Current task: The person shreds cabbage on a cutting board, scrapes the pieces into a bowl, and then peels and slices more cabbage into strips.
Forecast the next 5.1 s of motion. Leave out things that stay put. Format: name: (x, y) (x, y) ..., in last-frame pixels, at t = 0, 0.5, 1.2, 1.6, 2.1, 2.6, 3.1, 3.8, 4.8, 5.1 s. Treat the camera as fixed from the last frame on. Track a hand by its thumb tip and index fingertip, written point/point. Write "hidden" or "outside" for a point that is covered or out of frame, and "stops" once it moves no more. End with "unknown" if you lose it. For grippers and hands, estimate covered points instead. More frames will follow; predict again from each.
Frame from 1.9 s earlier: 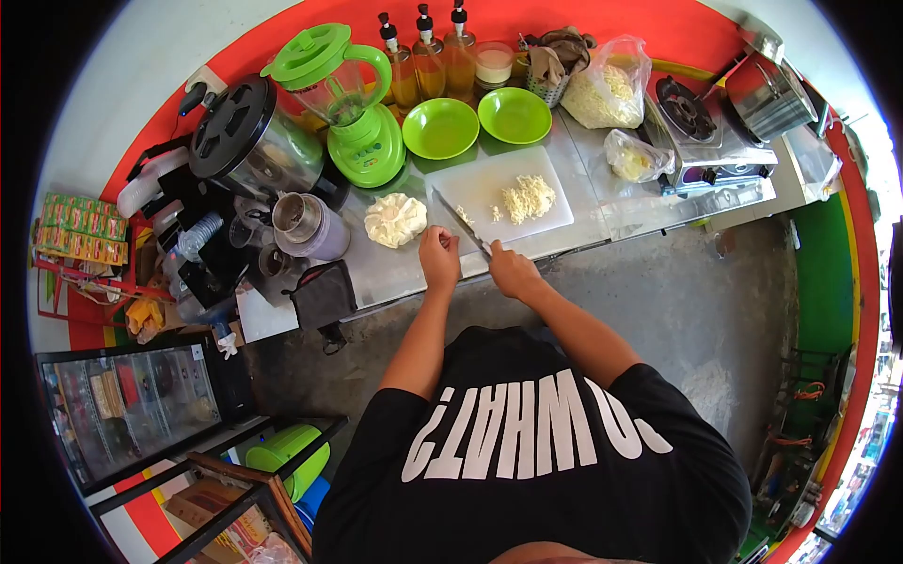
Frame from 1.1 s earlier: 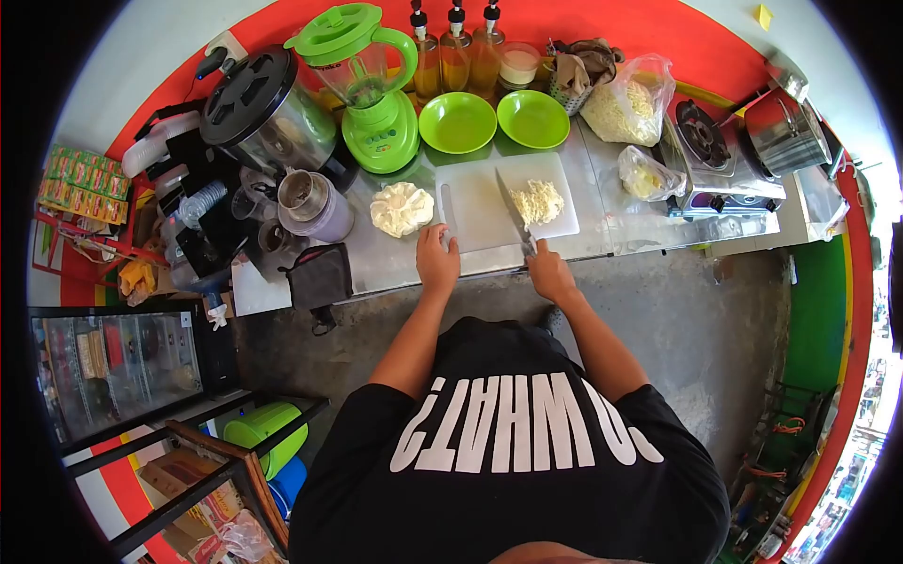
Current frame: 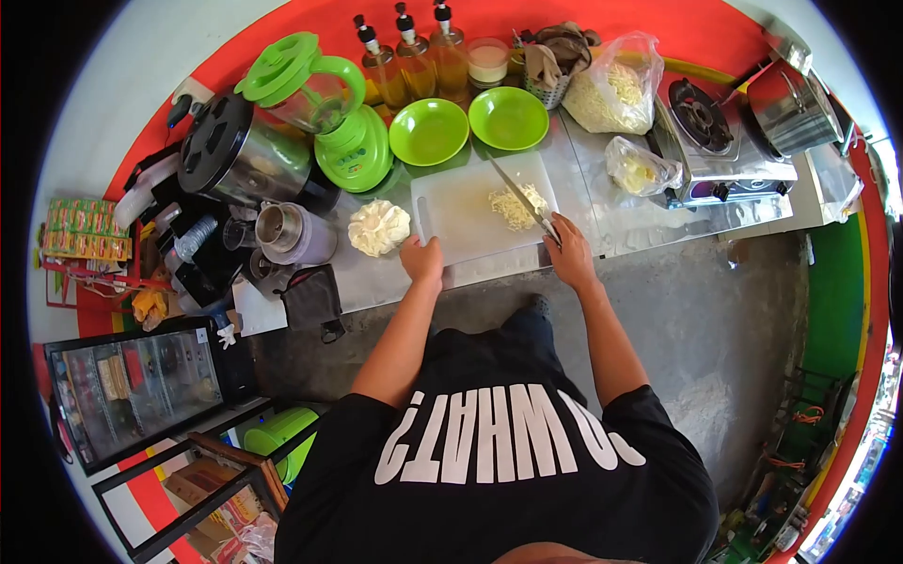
kitchen knife: (528, 204) (535, 217) (530, 224) (502, 201) (494, 156) (552, 161) (554, 167) (536, 156) (553, 148) (540, 153)
white plastic cutting board: (484, 207) (494, 208) (489, 234) (444, 221) (451, 145) (472, 129) (473, 138) (486, 142) (479, 146) (489, 142)
pile of shredded cabbage: (516, 206) (527, 204) (522, 217) (483, 195) (482, 110) (478, 99) (473, 113) (487, 122) (495, 121) (505, 117)
left hand: (434, 239)/(420, 235) (431, 230)/(430, 238) (466, 280)/(465, 263) (421, 288)/(422, 260) (431, 217)/(425, 193) (461, 202)/(445, 181) (486, 203)/(464, 189) (508, 197)/(487, 185) (499, 202)/(481, 189) (506, 199)/(489, 185)
right hand: (548, 238)/(554, 227) (573, 239)/(565, 212) (575, 238)/(564, 219) (552, 226)/(549, 213) (537, 174)/(538, 191) (588, 169)/(590, 186) (596, 170)/(598, 178) (570, 167)/(574, 172) (588, 159)/(592, 162) (581, 166)/(583, 169)

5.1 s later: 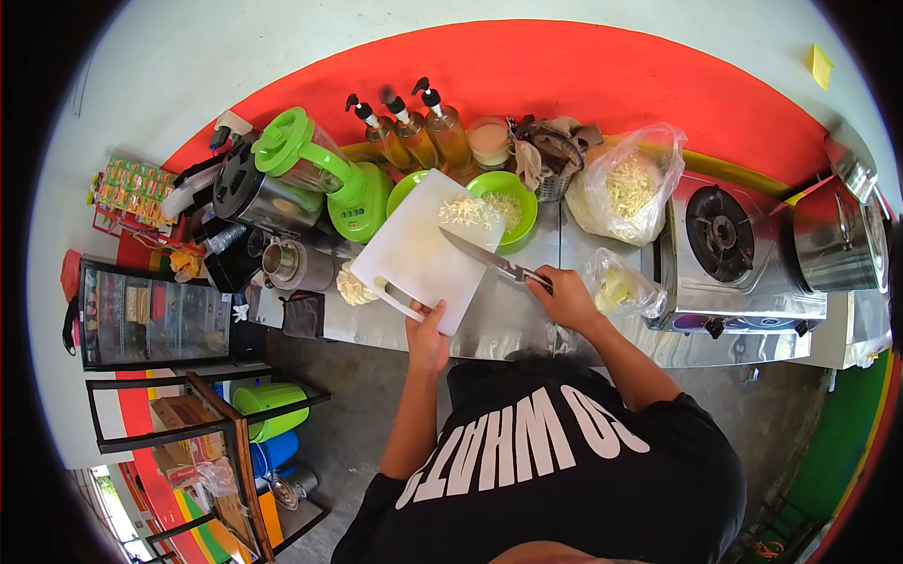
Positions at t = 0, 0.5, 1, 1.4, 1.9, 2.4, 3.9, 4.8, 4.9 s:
kitchen knife: (495, 261) (492, 255) (498, 245) (512, 247) (530, 259) (515, 270) (503, 243) (518, 273) (520, 289)
white plastic cutting board: (429, 251) (429, 254) (429, 257) (425, 260) (418, 265) (412, 261) (411, 257) (411, 285) (424, 299)
pile of shredded cabbage: (481, 211) (503, 218) stops
left hand: (442, 302)/(435, 283) (443, 305)/(435, 284) (436, 306)/(431, 283) (431, 308)/(425, 286) (416, 309)/(409, 287) (410, 310)/(400, 286) (395, 304)/(392, 280) (353, 324)/(362, 302) (359, 331)/(371, 310)
right hand: (532, 283)/(539, 284) (527, 279)/(533, 281) (526, 274)/(531, 274) (535, 274)/(539, 274) (556, 283)/(559, 283) (554, 293)/(555, 290) (530, 273)/(534, 263) (528, 311)/(522, 306) (529, 328)/(523, 322)

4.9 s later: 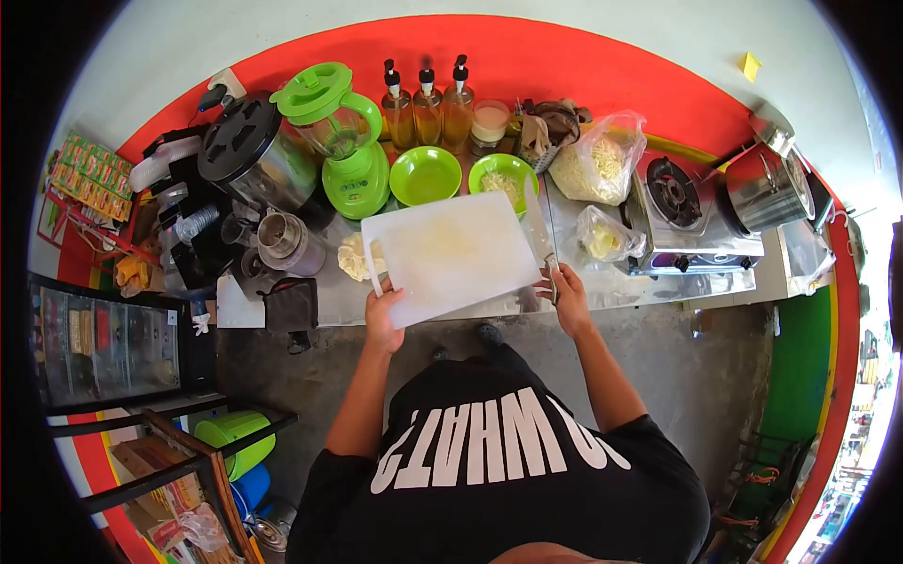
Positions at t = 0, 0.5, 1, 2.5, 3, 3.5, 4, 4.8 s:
kitchen knife: (540, 237) (556, 296) (539, 268) (522, 272) stops
white plastic cutting board: (451, 257) (482, 300) (484, 275) (452, 280) stops
pale cabbage head: (358, 255) (358, 255) (358, 255) (358, 255) (356, 257) (360, 252) (402, 230) (409, 240)
left hand: (396, 291)/(404, 269) (431, 309)/(434, 305) (444, 311)/(439, 277) (373, 286)/(360, 260) (360, 276)/(330, 248) (350, 257)/(346, 242) (388, 255)/(384, 204) (385, 244)/(384, 225)
right hand: (555, 268)/(546, 266) (560, 322)/(553, 318) (547, 293)/(540, 293) (488, 277)/(482, 244) (370, 282)/(351, 234) (366, 277)/(363, 233) (415, 225)/(408, 215) (423, 251)/(422, 213)

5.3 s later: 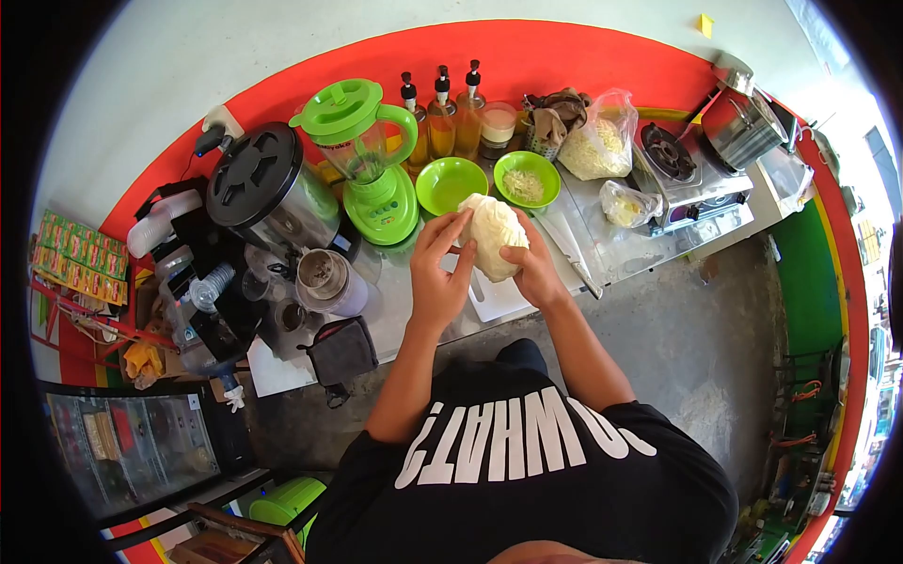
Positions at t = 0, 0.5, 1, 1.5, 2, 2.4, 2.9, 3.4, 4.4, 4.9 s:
pale cabbage head: (492, 237) (496, 238) (487, 235) (487, 232) (499, 234) (518, 232) (518, 231) (459, 232) (407, 262) (416, 264)
left hand: (474, 243)/(471, 211) (478, 237)/(470, 230) (466, 235)/(455, 234) (456, 245)/(451, 226) (461, 242)/(458, 231) (483, 249)/(478, 221) (481, 254)/(474, 242) (422, 240)/(422, 231) (368, 266)/(374, 258) (372, 264)/(371, 254)
right hand: (502, 250)/(496, 210) (498, 255)/(503, 212) (494, 247)/(491, 208) (512, 227)/(488, 205) (524, 226)/(499, 206) (560, 220)/(518, 200) (563, 224)/(520, 199) (494, 223)/(465, 206) (423, 254)/(431, 215) (419, 295)/(442, 222)

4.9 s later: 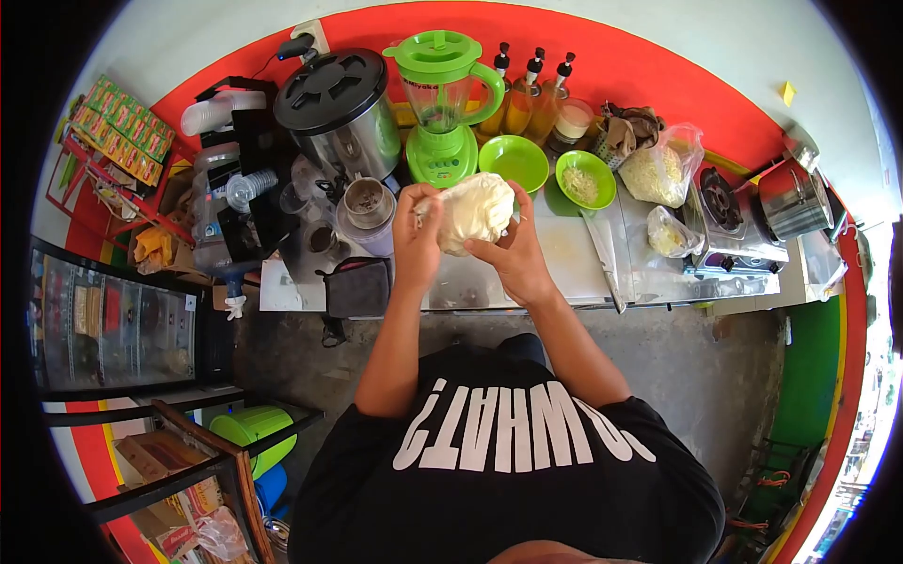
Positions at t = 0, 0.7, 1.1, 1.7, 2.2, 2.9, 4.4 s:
pale cabbage head: (474, 213) (520, 245) (541, 250) (541, 242) (544, 237) (549, 223) (569, 220)
left hand: (431, 201)/(431, 192) (505, 259)/(512, 218) (519, 245)/(538, 226) (512, 212)/(523, 204) (516, 239)/(530, 217) (541, 243)/(538, 208) (547, 250)/(538, 197)
right hand: (468, 243)/(507, 184) (535, 237)/(536, 224) (561, 243)/(560, 226) (568, 238)/(562, 215) (575, 227)/(565, 209) (584, 212)/(565, 208) (602, 209)/(583, 201)

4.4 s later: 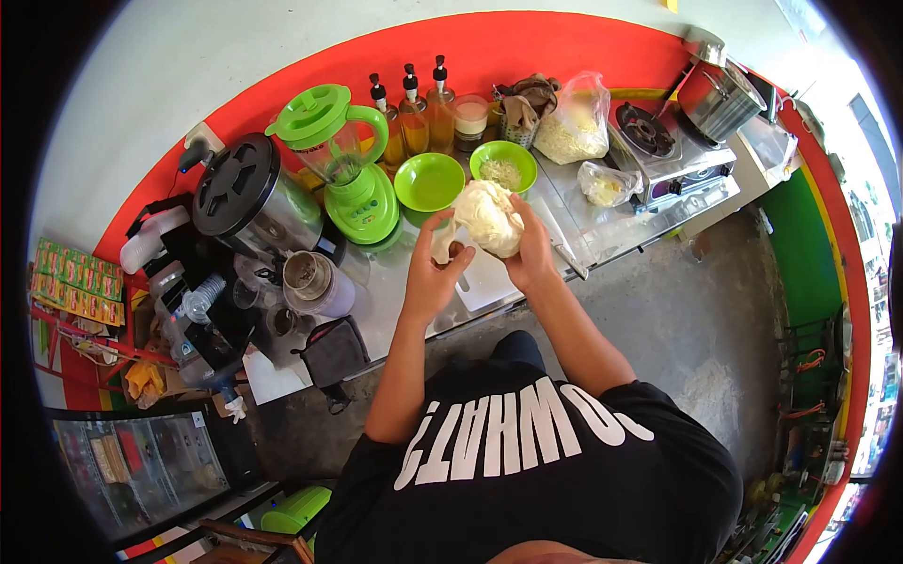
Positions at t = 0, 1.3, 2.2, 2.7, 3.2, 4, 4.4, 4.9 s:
pale cabbage head: (487, 219) (489, 216) (469, 221) (463, 222) (453, 216) (432, 219) (438, 228) (420, 247)
left hand: (475, 256)/(448, 210) (472, 241)/(442, 199) (450, 244)/(438, 210) (451, 242)/(432, 212) (450, 233)/(432, 209) (454, 229)/(432, 210) (456, 246)/(442, 235) (433, 255)/(420, 244)
right hand: (515, 195)/(496, 194) (509, 201)/(531, 203) (484, 214)/(514, 183) (479, 212)/(513, 190) (468, 219)/(507, 191) (466, 244)/(489, 192) (466, 252)/(480, 208) (456, 239)/(449, 211)

